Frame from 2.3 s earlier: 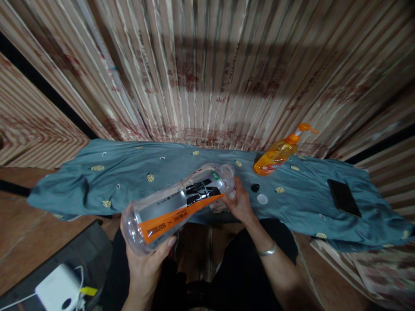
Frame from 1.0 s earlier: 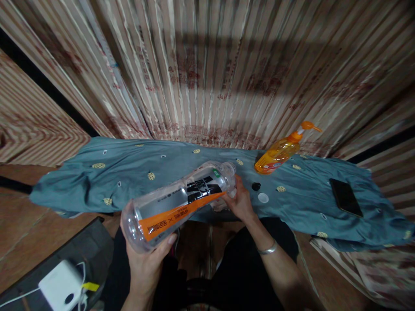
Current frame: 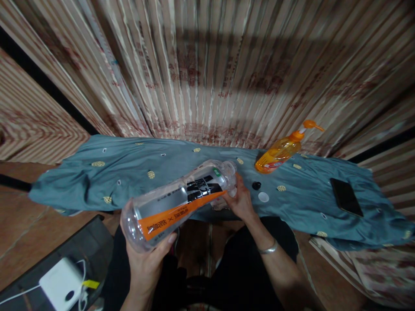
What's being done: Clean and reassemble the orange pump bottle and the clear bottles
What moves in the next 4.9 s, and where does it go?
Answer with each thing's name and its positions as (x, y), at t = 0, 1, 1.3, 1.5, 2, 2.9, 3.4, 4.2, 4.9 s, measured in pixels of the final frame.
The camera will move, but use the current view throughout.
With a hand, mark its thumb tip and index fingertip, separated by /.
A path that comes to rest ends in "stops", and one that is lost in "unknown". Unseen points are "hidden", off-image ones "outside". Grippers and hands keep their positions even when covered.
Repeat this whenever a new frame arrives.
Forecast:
left hand: (170, 229)/(132, 203) (176, 227)/(134, 203) (175, 226)/(135, 202) (176, 227)/(136, 202) (177, 225)/(140, 202) (172, 227)/(136, 203) (173, 228)/(133, 203) (176, 227)/(135, 203) (179, 227)/(133, 201)

